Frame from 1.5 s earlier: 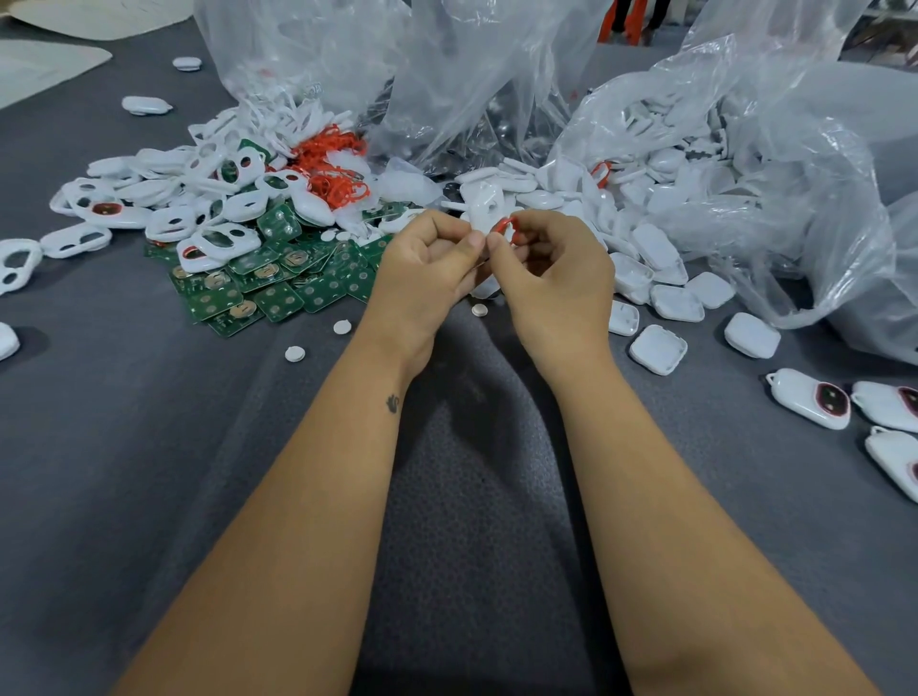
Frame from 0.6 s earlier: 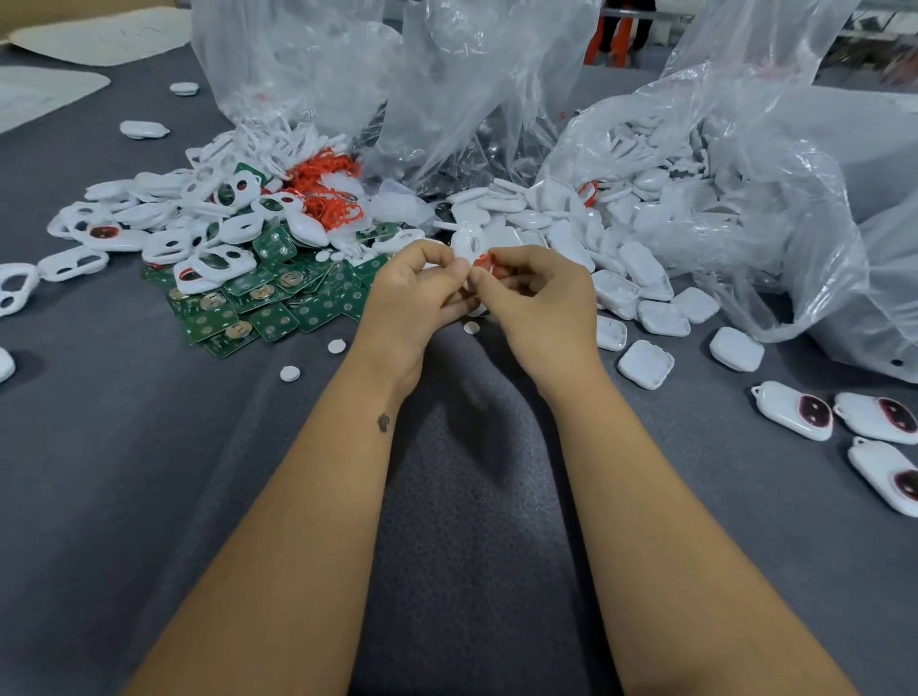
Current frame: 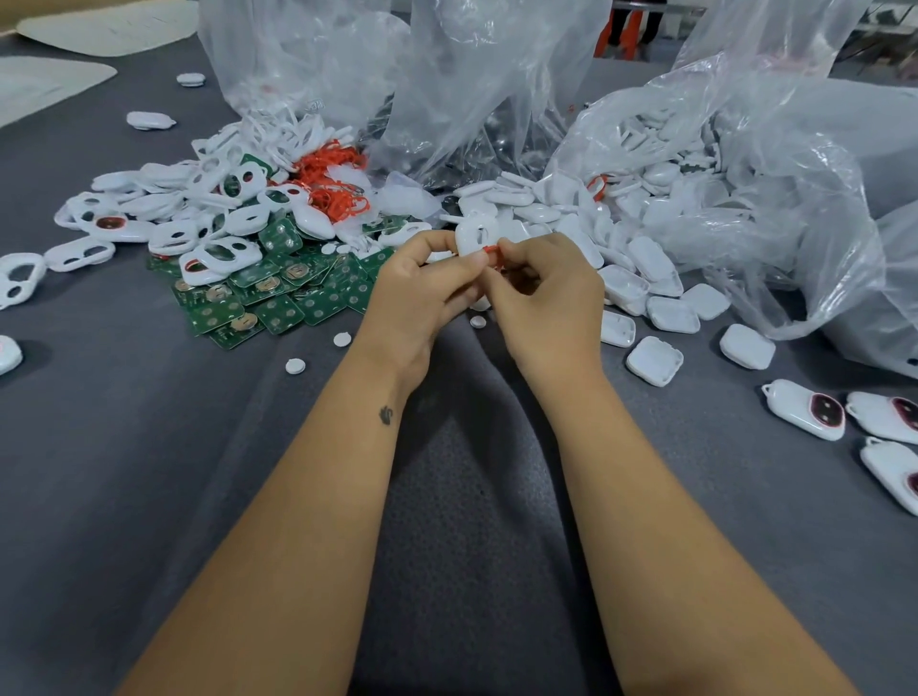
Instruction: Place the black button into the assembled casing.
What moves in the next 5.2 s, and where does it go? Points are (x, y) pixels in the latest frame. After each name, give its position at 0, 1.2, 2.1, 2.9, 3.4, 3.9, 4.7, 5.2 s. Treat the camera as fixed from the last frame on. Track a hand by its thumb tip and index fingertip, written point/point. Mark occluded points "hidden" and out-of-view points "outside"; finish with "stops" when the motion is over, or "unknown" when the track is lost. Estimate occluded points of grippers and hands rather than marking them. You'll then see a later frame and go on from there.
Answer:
white front casing shell: (476, 237) (486, 232) (489, 235) (482, 228) (474, 223) (394, 217) (405, 237) (448, 254)
red plastic trim ring: (492, 253) (482, 255) (484, 250) (483, 243) (478, 240) (404, 235) (417, 254) (450, 269)
small white round button: (478, 321) (478, 321) (478, 321) (478, 321) (478, 321) (478, 321) (492, 278) (502, 247)
left hand: (480, 258)/(475, 248) (471, 252)/(482, 229) (477, 260)/(485, 229) (462, 244)/(485, 221) (452, 234)/(481, 221) (405, 230)/(415, 228) (421, 246)/(433, 227) (445, 246)/(463, 251)
right hand: (485, 266)/(489, 261) (496, 253)/(494, 250) (499, 247)/(499, 250) (508, 246)/(504, 238) (500, 240)/(498, 233) (514, 252)/(496, 256) (477, 292)/(476, 304) (512, 245)/(501, 240)

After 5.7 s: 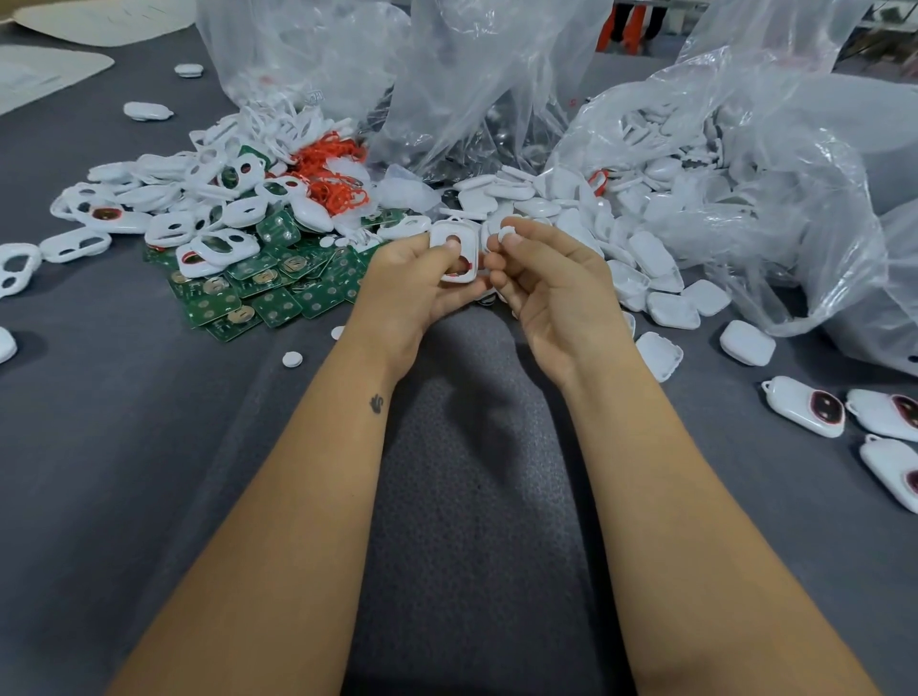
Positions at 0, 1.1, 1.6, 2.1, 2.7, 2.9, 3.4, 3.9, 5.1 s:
white front casing shell: (456, 250) (477, 266) (479, 271) stops
red plastic trim ring: (458, 265) (481, 280) (482, 282) (482, 287) hidden hidden hidden hidden (487, 288)
small white round button: (506, 234) (499, 249) (490, 261) (510, 248) (492, 261) (490, 261) (489, 263) (490, 262) hidden
left hand: (455, 245)/(474, 253) (481, 278)/(496, 254) (483, 279)/(502, 268) (480, 283)/(500, 278) (492, 279)/(506, 273) (493, 281)/(507, 271) (494, 280)/(507, 267) (494, 280)/(506, 265) (484, 263)/(493, 267)
right hand: (501, 244)/(500, 228) (502, 252)/(499, 236) (498, 257)/(493, 256) (519, 252)/(503, 241) (507, 258)/(490, 249) (507, 261)/(490, 250) (506, 263)/(487, 253) (505, 261)/(489, 253) (496, 257)/(484, 249)

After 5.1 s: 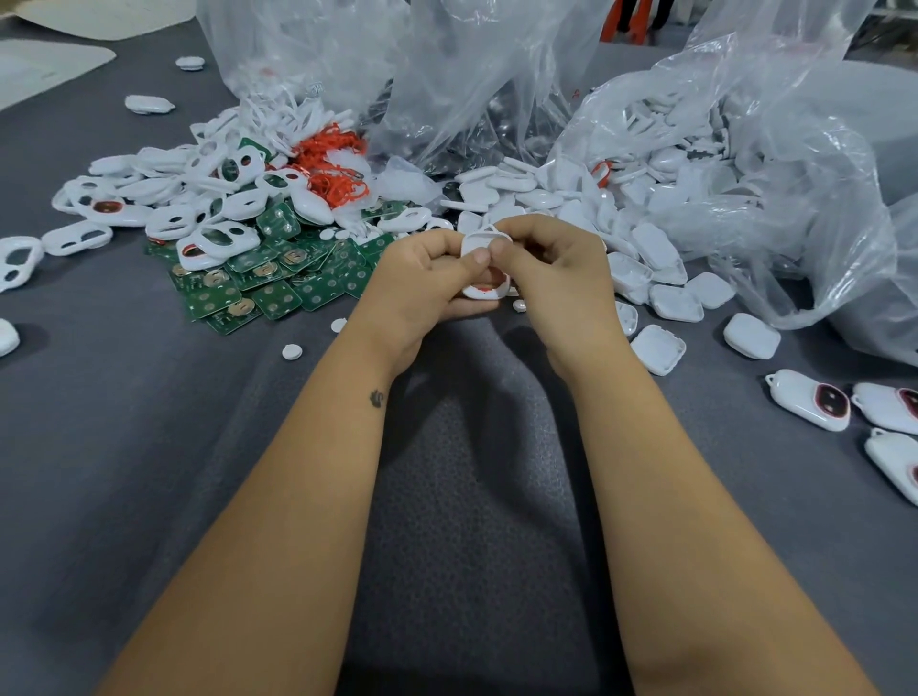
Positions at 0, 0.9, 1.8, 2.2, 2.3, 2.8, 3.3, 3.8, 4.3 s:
white front casing shell: (485, 264) (407, 224) (417, 228) (416, 229) (414, 229) (439, 234) (453, 237) (455, 230) (459, 230)
red plastic trim ring: (488, 280) (416, 236) (424, 240) (422, 240) (421, 241) (443, 246) (465, 245) (472, 234) (473, 230)
black oval button: hidden hidden hidden (460, 257) (467, 250) (488, 219) (482, 238) (477, 237) (473, 237)
left hand: (484, 255)/(493, 258) (399, 218)/(406, 211) (408, 227)/(414, 221) (404, 226)/(410, 223) (406, 229)/(411, 225) (427, 228)/(432, 229) (452, 237)/(440, 237) (461, 242)/(449, 243) (460, 238)/(448, 238)
right hand: (497, 249)/(484, 240) (487, 288)/(486, 260) (471, 276)/(474, 264) (472, 259)/(466, 288) (480, 248)/(469, 264) (495, 226)/(495, 221) (481, 227)/(486, 230) (479, 240)/(476, 233) (485, 237)/(475, 224)

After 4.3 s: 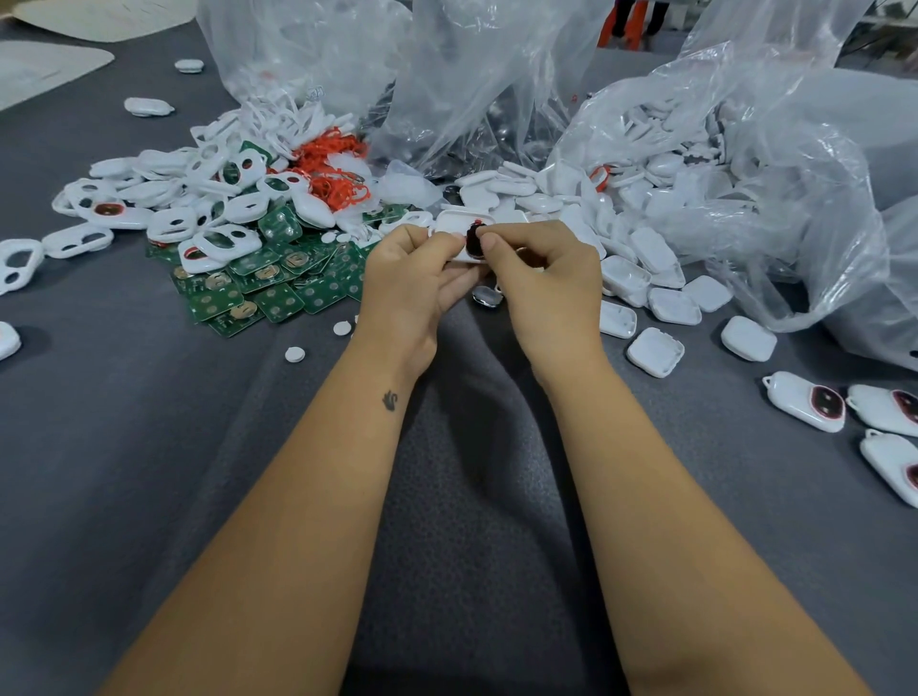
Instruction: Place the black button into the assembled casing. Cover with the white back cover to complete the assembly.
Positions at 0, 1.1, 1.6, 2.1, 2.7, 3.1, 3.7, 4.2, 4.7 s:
white front casing shell: (462, 234) (465, 240) (400, 217) (432, 223) (465, 233) stops
red plastic trim ring: (475, 234) hidden (410, 219) (444, 226) (478, 238) (477, 239) (476, 239) (482, 244) (481, 248)
black oval button: (475, 241) (497, 243) (440, 294) (489, 260) (508, 220) (502, 218) (496, 219) (503, 221) (489, 238)
left hand: (462, 242)/(451, 242) (468, 244)/(460, 246) (397, 224)/(385, 225) (429, 229)/(418, 227) (463, 239)/(455, 228) (458, 238)/(453, 236) (461, 240)/(455, 234) (469, 241)/(457, 243) (469, 248)/(455, 247)
right hand: (487, 241)/(478, 228) (493, 250)/(485, 215) (501, 260)/(484, 236) (498, 255)/(496, 248) (522, 231)/(519, 216) (510, 239)/(516, 206) (509, 237)/(502, 214) (518, 238)/(514, 215) (499, 252)/(495, 251)

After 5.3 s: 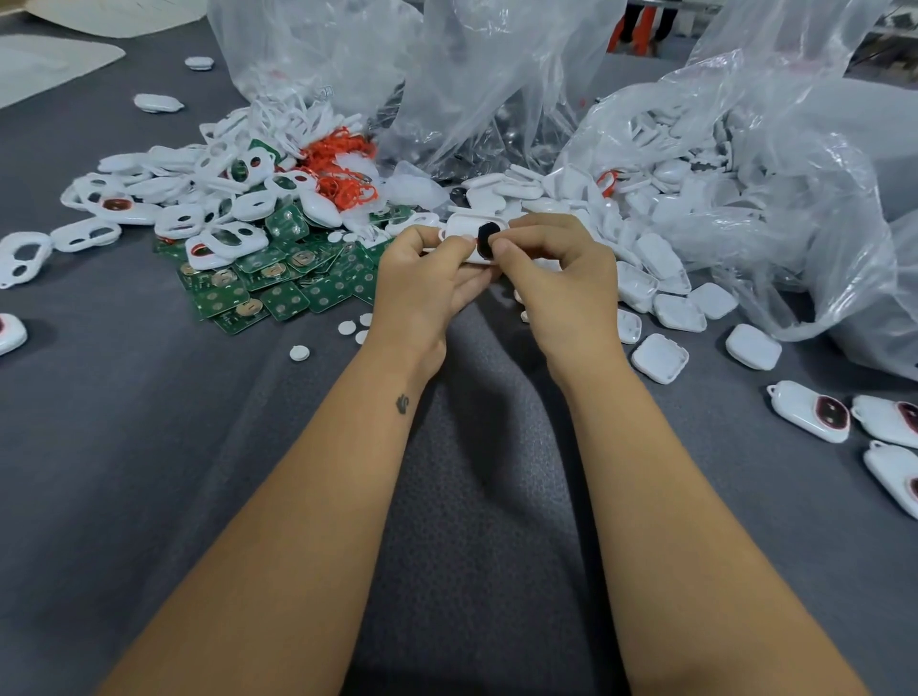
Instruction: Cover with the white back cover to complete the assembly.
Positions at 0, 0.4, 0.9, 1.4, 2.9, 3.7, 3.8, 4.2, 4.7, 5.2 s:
white front casing shell: (473, 238) (483, 242) (486, 244) (488, 247) (455, 244) (444, 244) (443, 244) (443, 244) (458, 248) (474, 257)
black oval button: (488, 240) (498, 246) (498, 250) (499, 255) (466, 247) (454, 246) (455, 246) (455, 246) (470, 250) (486, 261)
left hand: (471, 243)/(462, 241) (481, 245)/(471, 246) (482, 247)/(469, 248) (484, 254)/(470, 257) (452, 248)/(463, 234) (442, 250)/(452, 237) (440, 251)/(451, 236) (440, 252)/(451, 238) (455, 249)/(465, 238) (456, 238)/(481, 243)
right hand: (499, 249)/(493, 236) (508, 240)/(504, 236) (504, 247)/(501, 262) (504, 246)/(508, 268) (559, 270)/(557, 265) (518, 233)/(513, 234) (515, 231)/(511, 228) (550, 225)/(526, 222) (518, 239)/(525, 229) (531, 226)/(531, 224)

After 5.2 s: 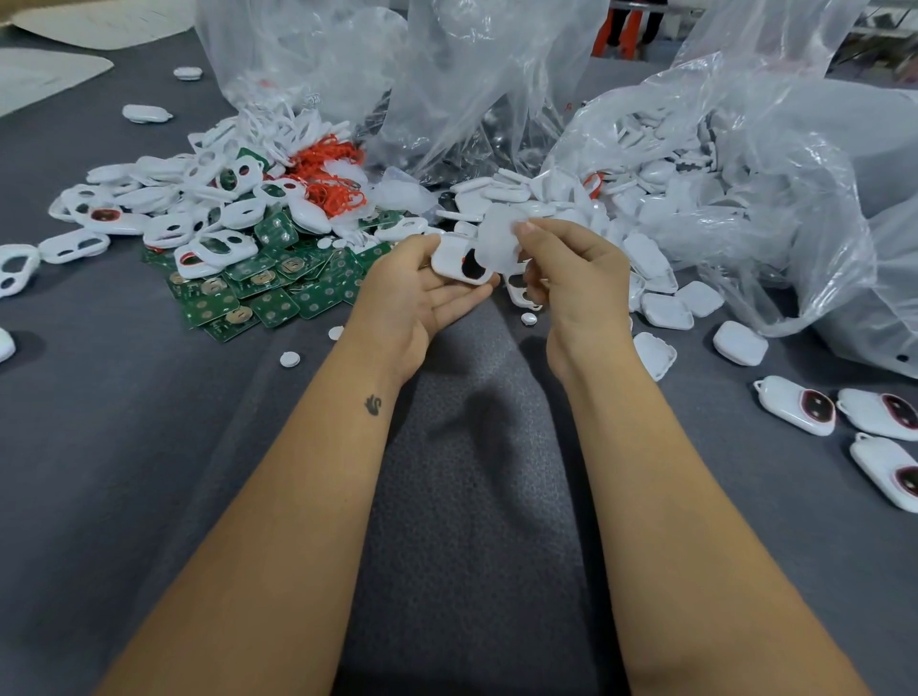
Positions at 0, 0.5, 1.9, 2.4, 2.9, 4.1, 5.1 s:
white front casing shell: (462, 260) (478, 272) (475, 267) (407, 230) (316, 221) (449, 256) (475, 264)
black oval button: (473, 264) (490, 280) (487, 269) (417, 229) (326, 218) (459, 256) (487, 264)
translucent silicone pad: (501, 240) (488, 267) (478, 267) (410, 230) (319, 220) (452, 256) (478, 264)
left hand: (443, 241)/(469, 246) (446, 243)/(492, 258) (475, 268)/(488, 258) (411, 232)/(416, 223) (317, 232)/(299, 225) (436, 248)/(449, 245) (452, 247)/(483, 251)
right hand: (517, 229)/(517, 226) (502, 243)/(486, 241) (489, 257)/(495, 256) (478, 268)/(460, 265) (363, 311)/(371, 271) (536, 238)/(522, 245) (538, 244)/(529, 225)

